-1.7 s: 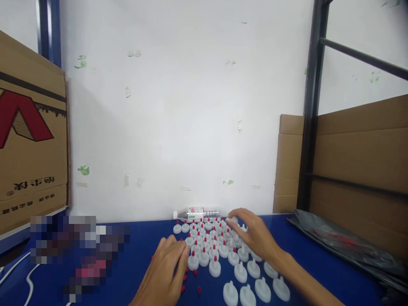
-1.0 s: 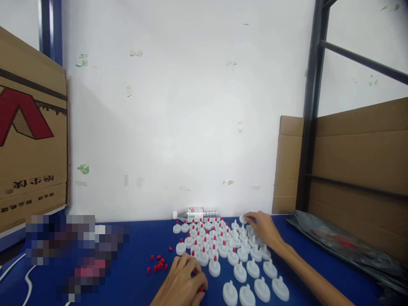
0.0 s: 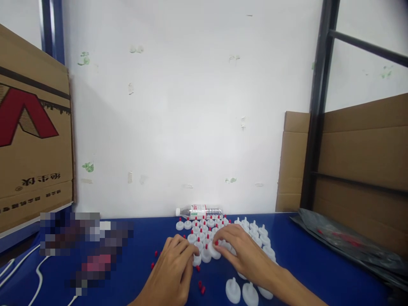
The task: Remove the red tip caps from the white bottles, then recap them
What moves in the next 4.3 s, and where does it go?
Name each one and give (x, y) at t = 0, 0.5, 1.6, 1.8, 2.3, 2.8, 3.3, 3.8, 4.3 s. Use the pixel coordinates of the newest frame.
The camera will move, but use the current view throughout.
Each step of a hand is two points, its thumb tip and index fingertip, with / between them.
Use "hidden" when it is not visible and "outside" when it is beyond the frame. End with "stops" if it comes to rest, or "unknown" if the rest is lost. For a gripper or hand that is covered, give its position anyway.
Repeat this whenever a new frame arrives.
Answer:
white nozzle bottle top: (215, 252) (212, 263) (259, 221) hidden hidden hidden hidden hidden hidden
white nozzle bottle top: (236, 254) (236, 254) (236, 254) (236, 254) (235, 254) (219, 237) (214, 249) (208, 264) (251, 206)
left hand: (191, 257)/(200, 263) (203, 264)/(202, 271) (201, 281)/(212, 277) (197, 272)/(208, 272) (192, 256)/(199, 261) (205, 267)/(207, 266) (204, 265)/(205, 273) (201, 262)/(201, 281) (185, 241)/(184, 252)
right hand: (217, 248)/(215, 248) (211, 266)/(203, 265) (259, 214)/(259, 218) (254, 207)/(253, 213) (234, 249)/(233, 248) (224, 243)/(217, 244) (213, 274)/(203, 261) (209, 269)/(204, 259) (248, 207)/(248, 203)

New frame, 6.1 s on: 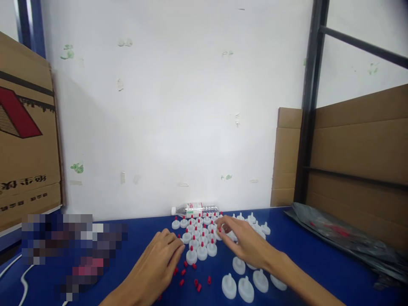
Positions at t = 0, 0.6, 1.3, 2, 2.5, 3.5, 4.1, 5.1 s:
white nozzle bottle top: (222, 234) (207, 264) (236, 223) (262, 218) hidden hidden hidden hidden
white nozzle bottle top: (212, 249) (212, 249) (212, 249) (212, 249) (212, 249) (209, 263) (243, 208) hidden
red tip cap: hidden hidden (212, 241) (212, 241) (212, 241) (199, 259) hidden hidden
left hand: (184, 248)/(186, 255) (199, 275)/(196, 269) (189, 263)/(188, 283) (193, 274)/(196, 279) (187, 260)/(190, 268) (198, 267)/(201, 268) (184, 249)/(182, 267) (181, 254)/(183, 263)
right hand: (221, 235)/(216, 232) (206, 274)/(193, 268) (229, 222)/(224, 223) (256, 209)/(261, 221) (244, 204)/(244, 213) (209, 278)/(215, 268) (236, 209)/(237, 210) (257, 203)/(260, 216)

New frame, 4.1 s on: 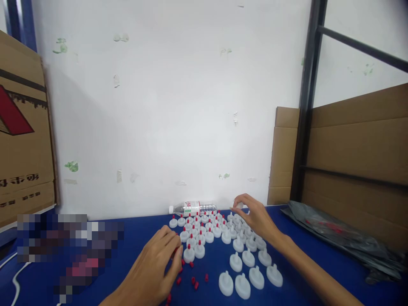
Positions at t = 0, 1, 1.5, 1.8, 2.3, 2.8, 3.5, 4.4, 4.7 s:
white nozzle bottle top: (189, 254) (189, 254) (189, 254) (185, 260) (200, 255) (206, 262) (205, 267) (263, 206) (268, 215)
red tip cap: (189, 247) (189, 247) (189, 247) (184, 252) (194, 254) (194, 257) (195, 262) hidden hidden
left hand: (181, 248)/(179, 266) (179, 253)/(180, 262) (180, 250)/(193, 241) (185, 252)/(189, 253) (193, 254)/(195, 259) (197, 261)/(195, 279) (199, 263)/(199, 270) (187, 252)/(193, 259) (185, 257)/(192, 253)
right hand: (233, 207)/(234, 209) (255, 201)/(257, 214) (251, 199)/(249, 207) (244, 199)/(239, 205) (200, 278)/(193, 250) (204, 272)/(198, 261) (201, 283)/(198, 263) (258, 205)/(259, 206) (264, 214)/(265, 210)

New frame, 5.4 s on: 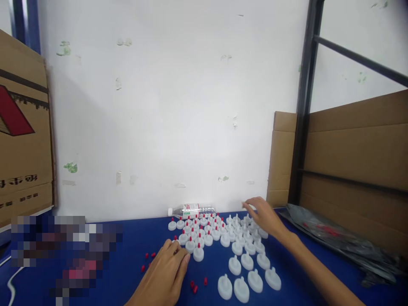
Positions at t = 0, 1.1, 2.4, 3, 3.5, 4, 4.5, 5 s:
white nozzle bottle top: (198, 254) (210, 265) (265, 213) hidden hidden hidden hidden hidden
red tip cap: (199, 246) (200, 262) hidden hidden hidden hidden hidden hidden
left hand: (189, 256)/(192, 267) (195, 268)/(199, 268) (191, 258)/(187, 275) (188, 260)/(191, 266) (185, 264)/(189, 267) (183, 251)/(187, 256) (187, 258)/(194, 256) (185, 248)/(180, 274)
right hand: (244, 206)/(243, 210) (199, 287)/(207, 273) (262, 212)/(260, 211) (255, 208)/(257, 211) (222, 225)/(219, 227) (218, 231)/(210, 231) (197, 282)/(199, 274) (213, 249)/(208, 258)

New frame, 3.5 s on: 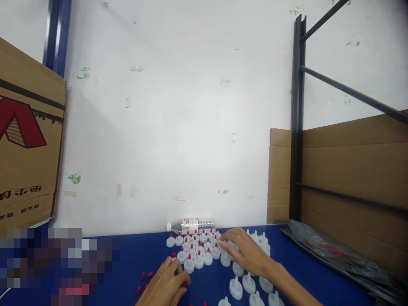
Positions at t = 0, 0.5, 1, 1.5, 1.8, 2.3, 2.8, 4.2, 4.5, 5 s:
white nozzle bottle top: hidden hidden (204, 293) (208, 286) (210, 282) (213, 277) stops
left hand: (184, 284)/(188, 287) (183, 268)/(187, 274) (186, 275)/(194, 274) (186, 263)/(179, 294) (183, 266)/(180, 277) (183, 282)/(193, 280) (190, 278)/(196, 280) (185, 270)/(188, 276) (189, 276)/(191, 273) (181, 258)/(177, 279)
right hand: (222, 240)/(219, 243) (219, 247)/(211, 247) (197, 303)/(199, 294) (213, 266)/(208, 276) (215, 256)/(210, 258) (222, 241)/(224, 255) (203, 288)/(202, 274) (224, 236)/(219, 237) (210, 266)/(206, 265) (220, 241)/(214, 240)

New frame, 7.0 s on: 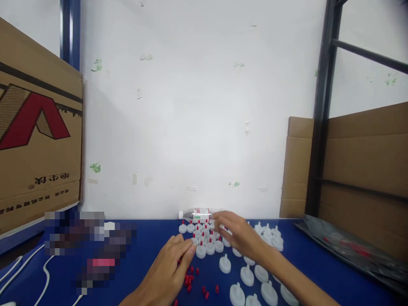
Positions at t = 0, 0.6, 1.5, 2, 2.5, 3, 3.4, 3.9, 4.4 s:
white nozzle bottle top: hidden hidden hidden hidden hidden hidden (206, 260) (202, 249) (222, 225)
left hand: (195, 246)/(192, 265) (192, 256)/(200, 260) (198, 251)/(199, 264) (199, 257)/(198, 268) (195, 254)/(202, 251) (192, 249)/(199, 237) (199, 252)/(200, 251) (190, 234)/(191, 248) (197, 249)/(196, 258)
right hand: (218, 228)/(215, 233) (229, 216)/(230, 229) (204, 265)/(204, 268) (224, 223)/(224, 230) (224, 222)/(224, 232) (224, 218)/(221, 225) (203, 271)/(206, 259) (209, 249)/(210, 253) (224, 222)/(224, 232)

